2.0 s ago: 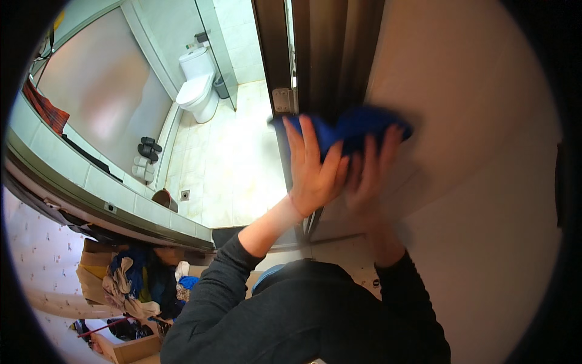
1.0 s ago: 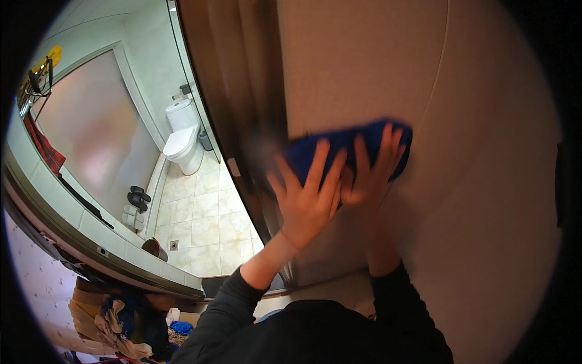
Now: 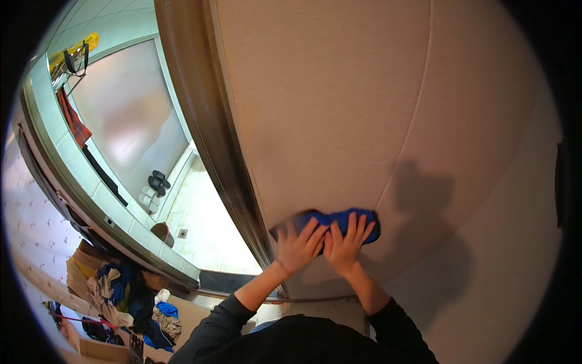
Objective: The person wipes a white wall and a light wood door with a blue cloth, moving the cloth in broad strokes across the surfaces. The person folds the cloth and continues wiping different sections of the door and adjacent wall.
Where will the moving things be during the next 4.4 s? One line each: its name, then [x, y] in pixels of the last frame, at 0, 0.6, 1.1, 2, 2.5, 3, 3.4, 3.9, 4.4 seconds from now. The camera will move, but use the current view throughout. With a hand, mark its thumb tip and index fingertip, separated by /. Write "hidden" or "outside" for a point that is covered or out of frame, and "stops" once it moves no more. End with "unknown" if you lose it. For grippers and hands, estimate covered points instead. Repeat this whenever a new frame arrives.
blue cloth with black trim: [326, 227] [321, 246] [308, 220] [289, 254] [324, 242] [335, 241] [373, 138] [392, 133] [424, 156]
left hand: [321, 235]/[323, 222] [314, 250]/[312, 245] [306, 226]/[299, 211] [288, 257]/[279, 252] [322, 250]/[323, 239] [332, 252]/[337, 239] [373, 152]/[387, 121] [388, 147]/[399, 115] [421, 170]/[426, 145]
right hand: [325, 232]/[328, 219] [318, 247]/[319, 241] [311, 226]/[309, 211] [287, 259]/[284, 252] [328, 246]/[328, 238] [338, 248]/[343, 236] [396, 142]/[399, 113] [402, 139]/[409, 108] [424, 168]/[434, 141]

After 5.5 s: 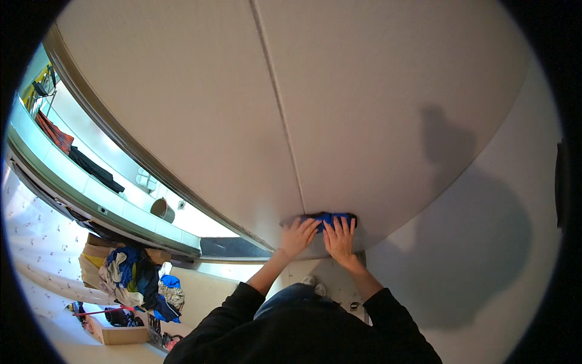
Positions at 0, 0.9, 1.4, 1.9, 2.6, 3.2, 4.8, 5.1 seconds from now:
blue cloth with black trim: [320, 222] [319, 214] [335, 220] [360, 167] [396, 124] [420, 69] [388, 184] [369, 207]
left hand: [316, 230]/[318, 219] [314, 226]/[315, 213] [328, 233]/[334, 222] [357, 186]/[367, 172] [396, 142]/[400, 113] [424, 82]/[425, 47] [386, 195]/[387, 178] [364, 217]/[368, 204]
right hand: [324, 230]/[325, 224] [320, 220]/[321, 212] [333, 227]/[337, 220] [362, 172]/[367, 158] [401, 132]/[407, 106] [437, 80]/[448, 47] [390, 190]/[394, 179] [370, 214]/[373, 205]

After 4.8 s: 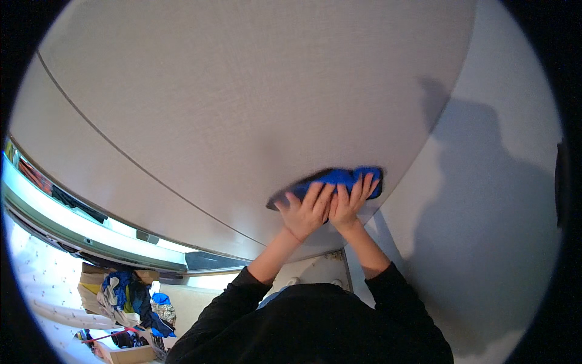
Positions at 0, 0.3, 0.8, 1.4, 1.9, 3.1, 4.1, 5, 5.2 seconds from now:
blue cloth with black trim: [327, 187] [316, 212] [302, 228] [286, 231] [278, 204] [357, 169] [396, 176] [370, 179] [356, 182]
left hand: [327, 199]/[324, 182] [313, 222]/[314, 210] [298, 232]/[300, 224] [287, 236]/[278, 229] [280, 211]/[264, 197] [350, 186]/[354, 167] [399, 203]/[409, 176] [339, 133]/[339, 143] [312, 158]/[302, 166]
right hand: [330, 193]/[333, 182] [318, 219]/[320, 210] [304, 232]/[306, 227] [290, 238]/[287, 232] [281, 213]/[276, 203] [361, 175]/[366, 160] [402, 204]/[409, 191] outside outside

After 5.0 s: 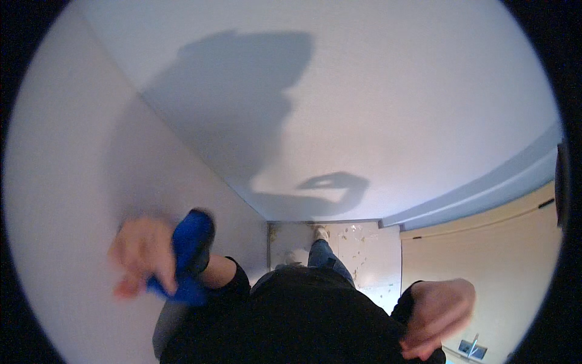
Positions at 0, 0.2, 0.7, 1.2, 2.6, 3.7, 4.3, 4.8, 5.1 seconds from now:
blue cloth with black trim: [186, 257] [187, 269] [181, 288] [245, 249] [279, 241] [391, 152] [325, 180] [317, 182] [323, 196]
left hand: [127, 278]/[136, 284] [148, 322]/[155, 335] [147, 322]/[157, 339] [262, 256]/[264, 253] [296, 234]/[288, 233] [366, 170]/[362, 144] [319, 178]/[319, 170] [318, 183]/[324, 173] [324, 193]/[329, 184]
right hand: [425, 347]/[407, 347] outside [479, 360]/[472, 362] [383, 304]/[380, 302] [371, 238]/[371, 236] [399, 140]/[406, 142] [332, 182]/[336, 178] [258, 269]/[254, 274] [266, 287]/[257, 293]

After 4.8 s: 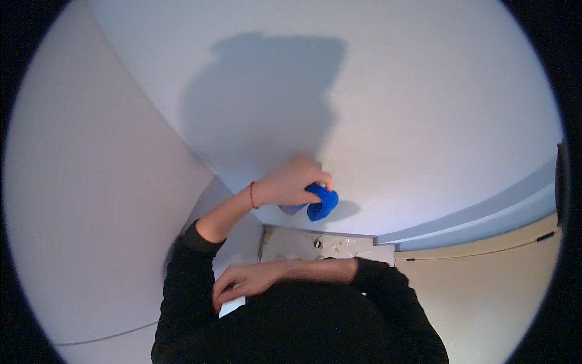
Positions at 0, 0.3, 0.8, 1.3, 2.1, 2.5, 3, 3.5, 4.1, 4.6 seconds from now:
blue cloth with black trim: [315, 201] [319, 221] [314, 229] [313, 233] [317, 216] [323, 202] [365, 92] [369, 69] [382, 70] [320, 65]
left hand: [316, 203]/[325, 191] [321, 217]/[330, 206] [316, 226]/[323, 220] [315, 231]/[323, 222] [301, 218]/[312, 207] [302, 207]/[311, 184] [282, 57]/[302, 38] [303, 43]/[326, 6] [364, 55]/[339, 4] [345, 66]/[335, 21]
right hand: [223, 304]/[219, 307] [231, 325]/[221, 328] [215, 316]/[234, 312] [235, 324]/[230, 325] [282, 250]/[281, 242] [354, 193]/[359, 190] [428, 66]/[442, 63] [438, 66]/[440, 46] [420, 81]/[448, 56] [367, 73]/[375, 46]

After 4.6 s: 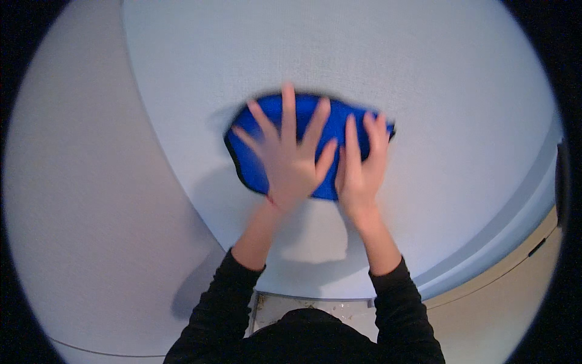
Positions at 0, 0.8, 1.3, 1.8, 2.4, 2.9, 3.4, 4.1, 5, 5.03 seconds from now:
blue cloth with black trim: [307, 146] [277, 221] [236, 183] [323, 213] [332, 261] [377, 163] [340, 277] [309, 281] [297, 288] [300, 288]
left hand: [327, 144]/[318, 108] [293, 218]/[286, 200] [256, 185]/[239, 162] [327, 221]/[331, 204] [325, 264]/[330, 258] [392, 175]/[402, 146] [335, 281]/[342, 272] [311, 285]/[307, 279] [302, 303]/[300, 291] [303, 305]/[302, 292]
right hand: [345, 149]/[349, 126] [295, 220]/[286, 208] [260, 191]/[248, 174] [343, 216]/[342, 201] [338, 262]/[343, 253] [409, 159]/[416, 139] [353, 278]/[352, 271] [325, 287]/[322, 278] [296, 289]/[298, 280] [297, 289]/[297, 280]

